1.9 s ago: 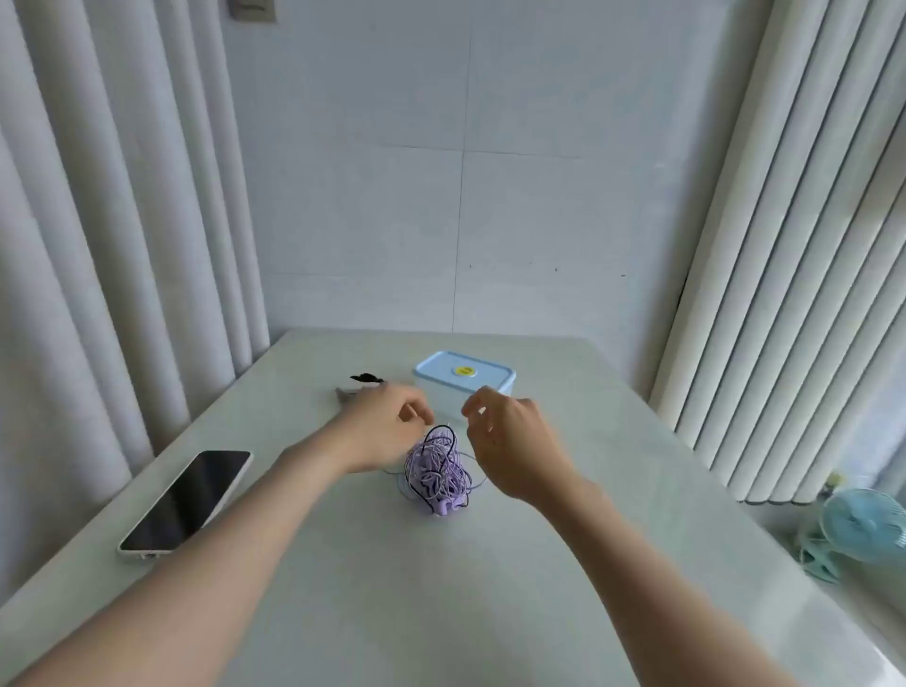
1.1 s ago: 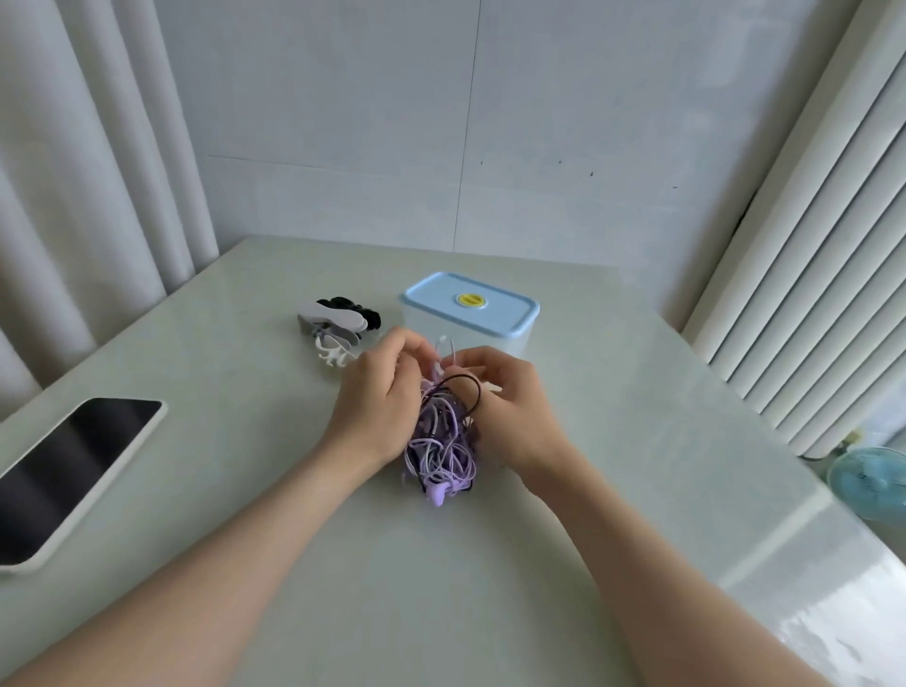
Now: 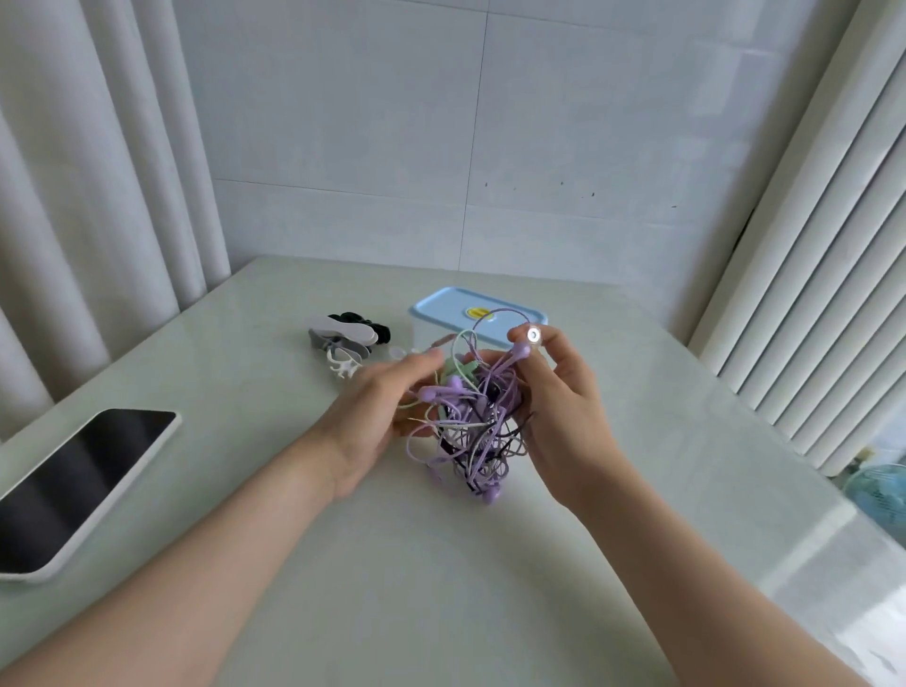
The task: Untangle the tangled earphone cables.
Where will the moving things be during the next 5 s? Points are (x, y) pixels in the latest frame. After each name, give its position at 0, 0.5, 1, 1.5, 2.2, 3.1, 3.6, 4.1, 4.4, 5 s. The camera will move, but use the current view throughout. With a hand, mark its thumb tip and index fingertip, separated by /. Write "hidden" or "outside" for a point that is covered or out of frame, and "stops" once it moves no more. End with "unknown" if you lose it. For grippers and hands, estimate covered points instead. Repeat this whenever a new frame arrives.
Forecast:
tangled bundle of purple and black earphones: (474, 415) (437, 405) (447, 406) (474, 399) (482, 381) (453, 401) (452, 391) (452, 397) (450, 400) (457, 405)
left hand: (442, 353)/(464, 380) (386, 351)/(398, 379) (382, 366)/(394, 388) (421, 363)/(411, 358) (449, 364)/(454, 369) (432, 346)/(451, 368) (426, 346)/(441, 352) (435, 356)/(442, 361) (426, 358)/(434, 366) (452, 367)/(465, 376)
right hand: (515, 338)/(505, 342) (506, 390)/(489, 371) (508, 349)/(492, 380) (538, 368)/(519, 382) (505, 346)/(521, 305) (476, 381)/(465, 347) (487, 368)/(478, 362) (504, 369)/(475, 377) (488, 377)/(467, 382) (478, 390)/(478, 383)

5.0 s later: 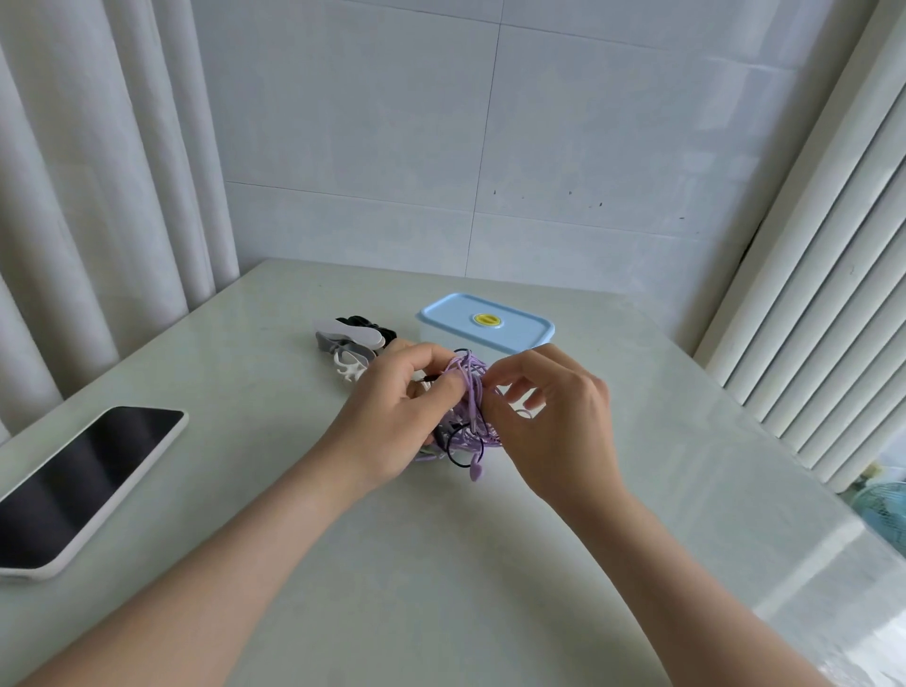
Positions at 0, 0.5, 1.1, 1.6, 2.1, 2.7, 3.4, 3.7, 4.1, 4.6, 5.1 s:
tangled bundle of purple and black earphones: (464, 411) (457, 398) (467, 392) (457, 388) (438, 423) (433, 429) (456, 427) (463, 443) (500, 440) (459, 405) (458, 402)
left hand: (460, 372)/(473, 382) (409, 345)/(414, 364) (452, 407)/(451, 393) (417, 363)/(425, 366) (402, 345)/(425, 346) (411, 324)/(419, 326) (404, 328)/(402, 315) (423, 379)/(469, 337) (483, 434)/(463, 407) (417, 358)/(416, 352) (391, 405)/(402, 416)
right hand: (486, 396)/(486, 388) (526, 377)/(502, 371) (536, 381)/(537, 358) (513, 373)/(503, 374) (469, 379)/(477, 388) (451, 406)/(449, 397) (496, 398)/(498, 391) (475, 377)/(469, 407) (519, 347)/(509, 365) (581, 367)/(617, 348) (530, 405)/(524, 399)

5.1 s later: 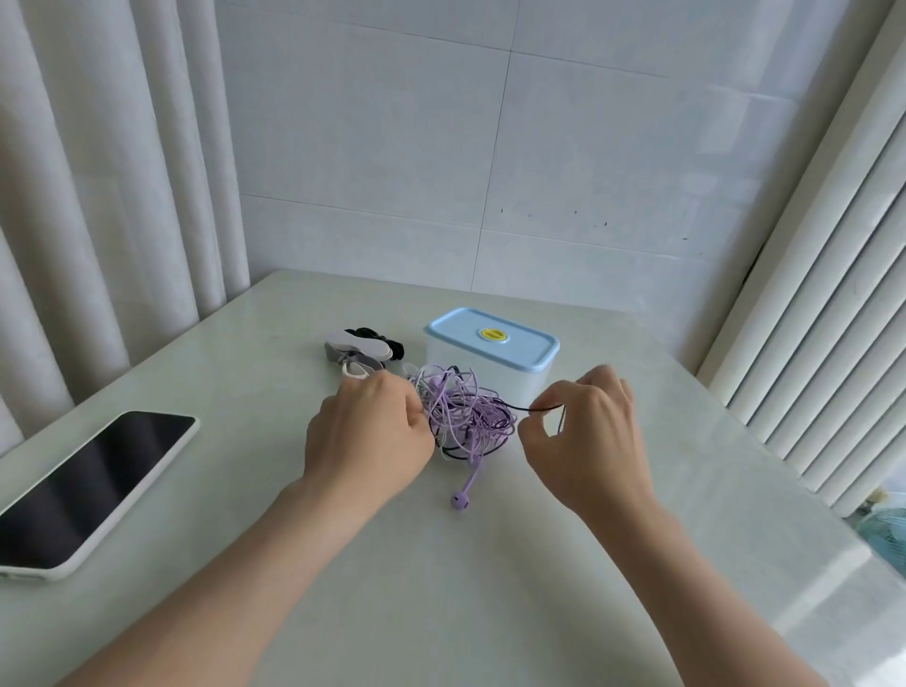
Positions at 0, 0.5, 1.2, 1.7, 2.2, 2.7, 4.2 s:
tangled bundle of purple and black earphones: (464, 415) (480, 409) (477, 419) (477, 423) (465, 430) (473, 446) (458, 407)
left hand: (399, 416)/(409, 427) (420, 422)/(462, 395) (447, 410)/(424, 381) (453, 403)/(466, 404) (434, 392)/(447, 399) (482, 403)/(492, 394) (450, 416)/(439, 365)
right hand: (536, 420)/(530, 414) (531, 393)/(515, 422) (503, 411)/(487, 411) (505, 410)/(483, 412) (496, 400)/(501, 405) (459, 403)/(478, 346) (552, 358)/(549, 348)

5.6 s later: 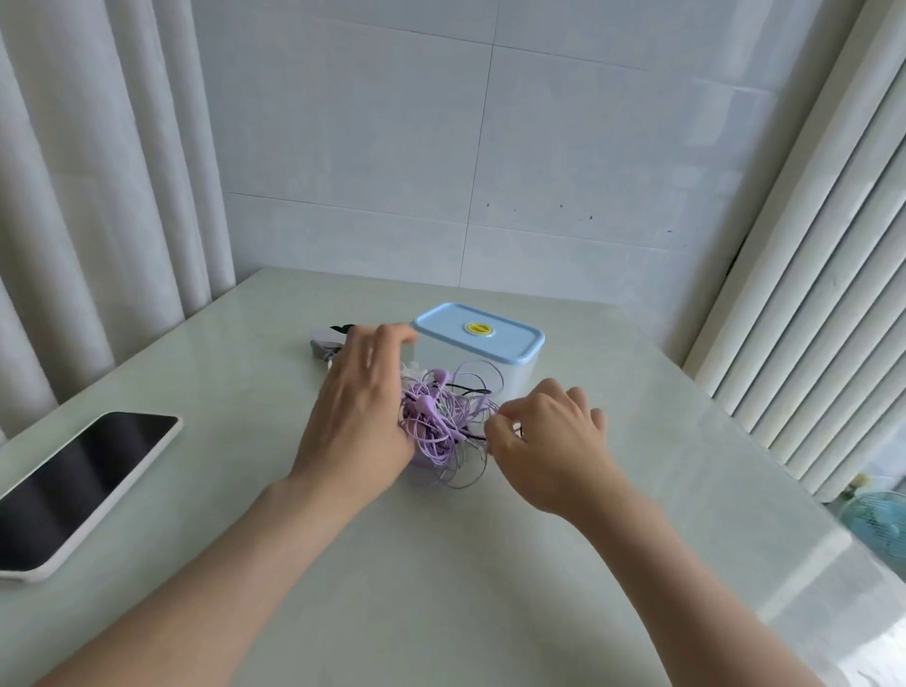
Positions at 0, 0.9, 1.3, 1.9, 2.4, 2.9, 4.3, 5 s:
tangled bundle of purple and black earphones: (446, 418) (465, 414) (453, 413) (470, 426) (469, 428) (465, 453) (462, 458) (469, 451)
left hand: (397, 425)/(413, 347) (464, 418)/(450, 369) (413, 397)/(449, 387) (459, 385)/(451, 377) (449, 381)/(444, 380) (456, 400)/(459, 391) (419, 339)/(426, 356) (427, 352)/(418, 374)
right hand: (501, 418)/(499, 449) (507, 382)/(498, 370) (480, 392)/(487, 395) (509, 388)/(491, 373) (520, 385)/(486, 377) (467, 386)/(462, 377) (460, 411)/(457, 417) (477, 401)/(478, 395)

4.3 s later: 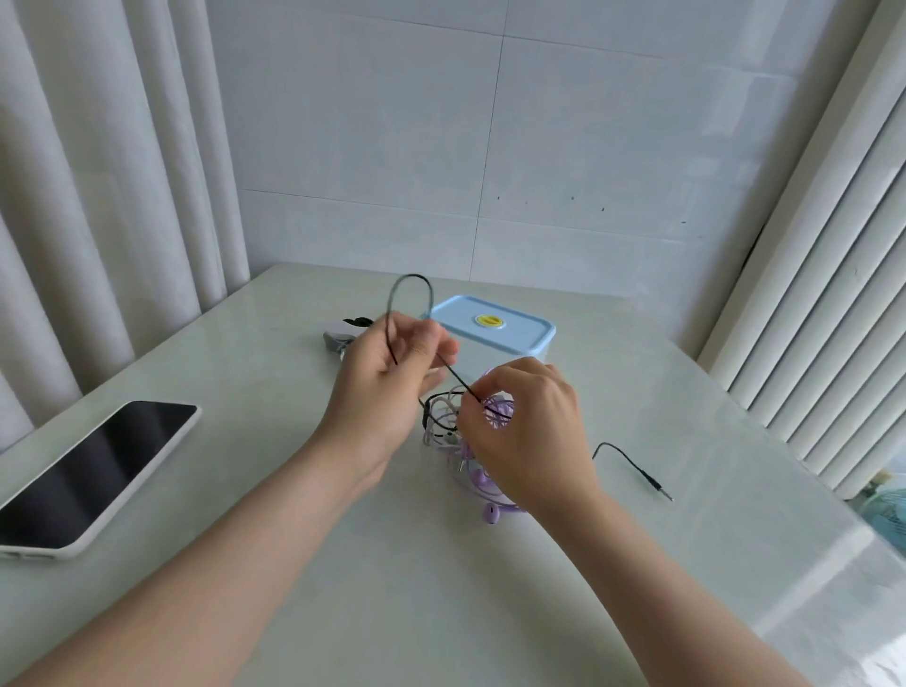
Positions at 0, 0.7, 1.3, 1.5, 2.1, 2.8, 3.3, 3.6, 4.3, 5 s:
tangled bundle of purple and black earphones: (473, 446) (480, 440) (494, 439) (494, 440) (494, 440) (507, 428) (506, 420) (506, 421) (478, 410) (475, 417)
left hand: (430, 328)/(437, 345) (438, 341)/(429, 363) (317, 315)/(332, 327) (373, 314)/(370, 316) (452, 394)/(424, 423) (477, 406)/(482, 411) (463, 413)/(469, 394) (469, 391)/(466, 388) (445, 386)/(444, 378) (445, 381)/(438, 384)
right hand: (470, 401)/(468, 406) (487, 390)/(488, 385) (523, 393)/(533, 370) (534, 391)/(512, 378) (512, 382)/(514, 372) (532, 400)/(522, 355) (554, 403)/(541, 368) (570, 408)/(542, 378) (471, 410)/(489, 384) (501, 392)/(480, 369)

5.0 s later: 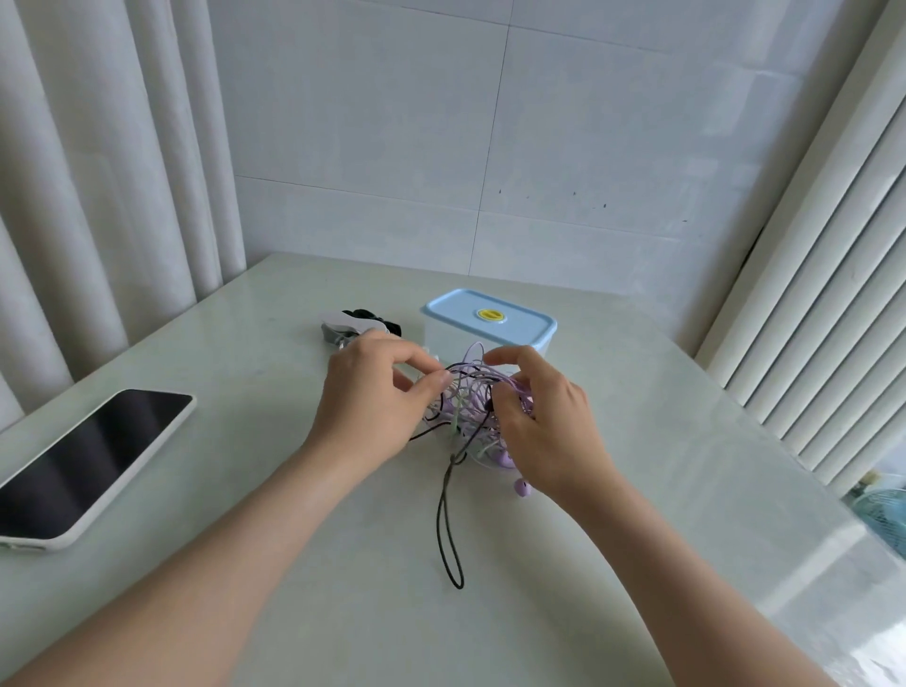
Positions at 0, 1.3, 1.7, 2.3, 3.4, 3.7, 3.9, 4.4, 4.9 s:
tangled bundle of purple and black earphones: (477, 411) (483, 404) (492, 408) (491, 416) (511, 409) (529, 416) (552, 432) (509, 431) (597, 420)
left hand: (447, 374)/(440, 377) (355, 313)/(357, 292) (418, 378)/(369, 351) (481, 390)/(481, 389) (422, 341)/(422, 358) (347, 362)/(374, 358) (295, 361)/(320, 352) (376, 296)/(376, 313) (345, 302)/(299, 309)
right hand: (503, 386)/(483, 363) (547, 377)/(512, 358) (563, 383)/(525, 356) (540, 384)/(502, 367) (593, 375)/(558, 352) (605, 391)/(577, 372) (630, 385)/(612, 372) (566, 378)/(535, 321) (486, 388)/(480, 396)

